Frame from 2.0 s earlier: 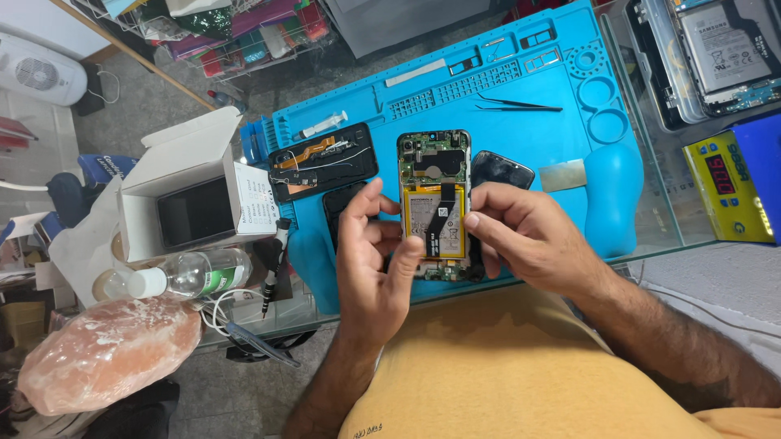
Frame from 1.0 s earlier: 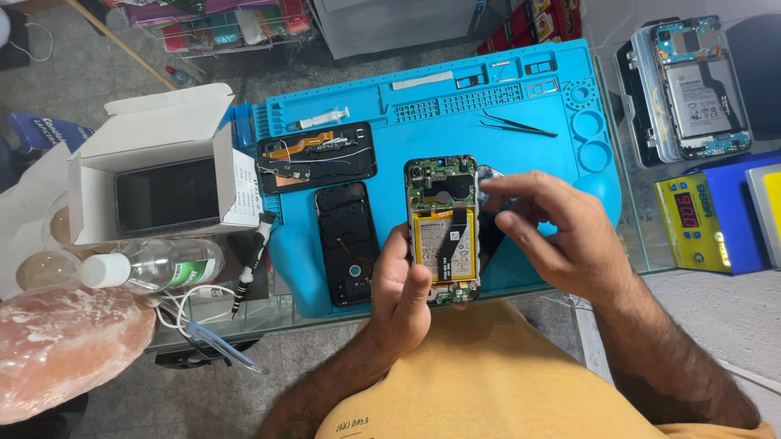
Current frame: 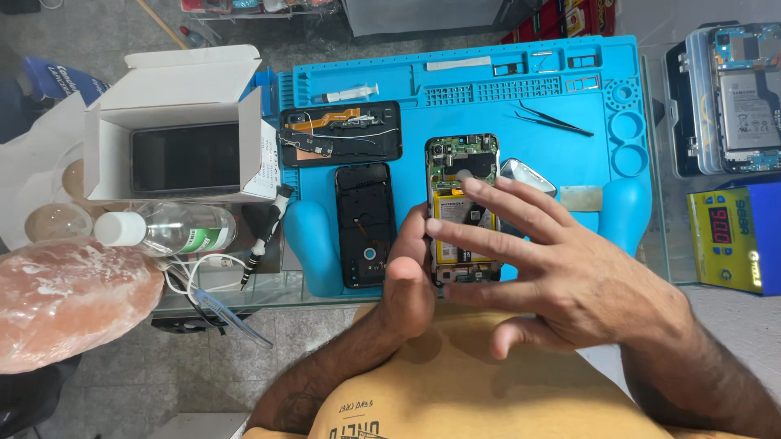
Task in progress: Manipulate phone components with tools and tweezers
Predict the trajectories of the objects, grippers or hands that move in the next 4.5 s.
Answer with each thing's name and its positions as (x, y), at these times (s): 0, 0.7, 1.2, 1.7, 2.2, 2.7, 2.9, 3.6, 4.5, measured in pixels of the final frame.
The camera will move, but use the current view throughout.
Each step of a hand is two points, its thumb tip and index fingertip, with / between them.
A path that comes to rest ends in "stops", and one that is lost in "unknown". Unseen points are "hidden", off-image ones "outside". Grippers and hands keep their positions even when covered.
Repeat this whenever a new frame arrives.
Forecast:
opened phone with yellow-edged battery: (464, 210) (470, 206) (460, 196) (458, 196) (441, 190) (431, 194) (425, 204) (317, 285) (270, 270)
black curved tweezers: (555, 121) (555, 121) (555, 121) (555, 121) (547, 128) (518, 236) (519, 224) (525, 184) (421, 213)
left hand: (391, 268)/(458, 194) (441, 229)/(464, 200) (438, 232)/(445, 191) (435, 232)/(443, 191) (429, 233)/(435, 194) (433, 240)/(419, 191) (435, 262)/(413, 197) (337, 342)/(308, 234) (286, 323)/(267, 226)
right hand: (493, 352)/(441, 292) (527, 267)/(525, 239) (608, 427)/(556, 378) unknown

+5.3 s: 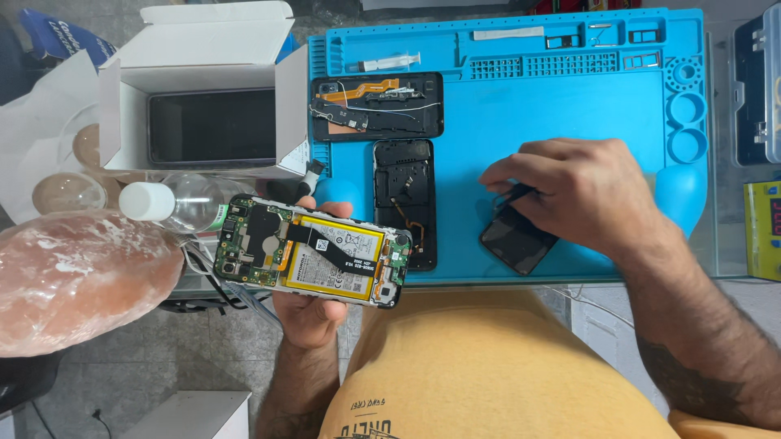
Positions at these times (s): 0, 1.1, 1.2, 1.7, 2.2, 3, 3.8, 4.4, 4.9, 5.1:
opened phone with yellow-edged battery: (312, 251) (311, 250) (310, 249) (341, 246) (350, 232) (336, 253) (340, 256) (353, 250) (364, 242) (364, 240)
black curved tweezers: (512, 195) (436, 205) (437, 204) (555, 189) (515, 237) (467, 220) (474, 218) (476, 211) (458, 278) (424, 280)
left hand: (333, 307)/(304, 206) (331, 305)/(294, 207) (331, 306)/(297, 205) (379, 291)/(322, 199) (385, 279)/(325, 186) (389, 281)/(292, 212) (318, 258)/(315, 214) (404, 279)/(324, 207) (415, 271)/(336, 195) (362, 257)/(332, 196)
right hand: (519, 186)/(489, 181) (454, 178)/(422, 184) (451, 174)/(416, 180) (558, 197)/(540, 183) (515, 240)/(519, 228) (476, 227)/(497, 223) (473, 220)/(496, 217) (474, 227)/(505, 212) (458, 286)/(488, 274) (434, 295)/(453, 268)

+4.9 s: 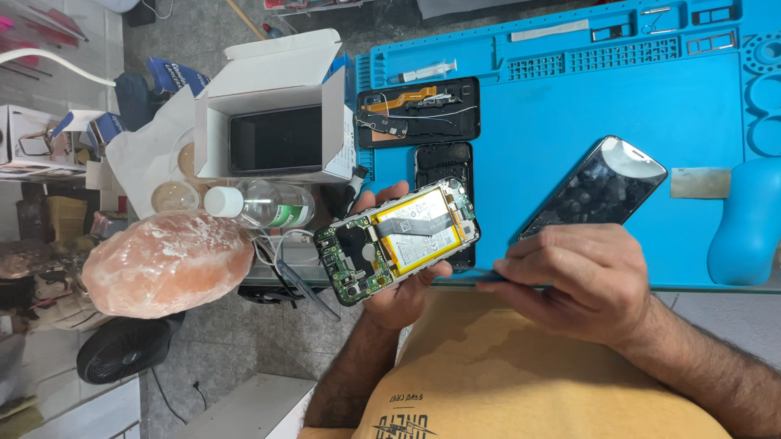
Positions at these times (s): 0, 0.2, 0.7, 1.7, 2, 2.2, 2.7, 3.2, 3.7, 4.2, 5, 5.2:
black curved tweezers: (481, 276) (444, 275) (408, 240) hidden hidden hidden (527, 228) (530, 206) (520, 190) (515, 193) (410, 219) (409, 218)
left hand: (445, 269)/(372, 198) (398, 255)/(371, 199) (438, 270)/(374, 200) (442, 273)/(377, 204) (447, 272)/(379, 202) (447, 275)/(379, 205) (419, 274)/(376, 206) (444, 277)/(380, 204) (442, 277)/(381, 201) (441, 280)/(382, 201) (444, 277)/(391, 197) (442, 277)/(392, 198)
right hand: (479, 283)/(509, 272) (450, 289)/(469, 264) (423, 239)/(420, 223) (683, 431)/outside outside (587, 434)/(631, 372) (550, 232)/(540, 219) (541, 204)/(544, 198) (531, 185)/(529, 182) (530, 185)/(530, 182) (424, 217)/(425, 207) (422, 216)/(420, 202)

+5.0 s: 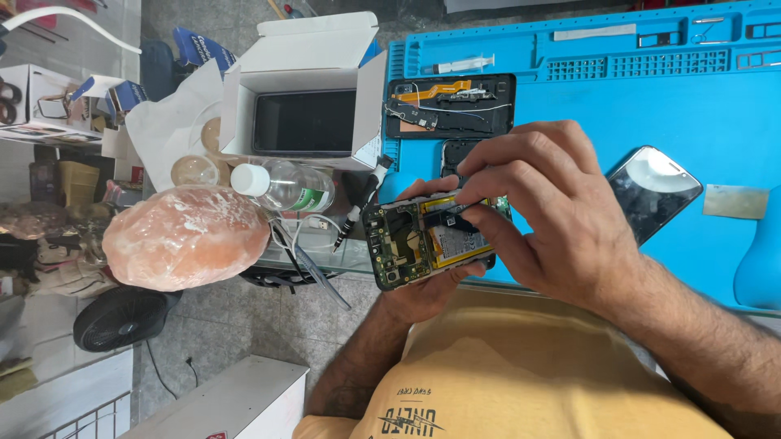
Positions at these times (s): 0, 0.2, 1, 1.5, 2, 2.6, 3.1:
black curved tweezers: (451, 206) (448, 205) (596, 185) (567, 187) (562, 186) (567, 188) (569, 194)
right hand: (468, 205)/(468, 194) (463, 204)/(462, 190) (620, 188)/(600, 171) (579, 189)/(571, 174) (575, 189)/(570, 174) (575, 192)/(574, 177) (578, 198)/(580, 186)

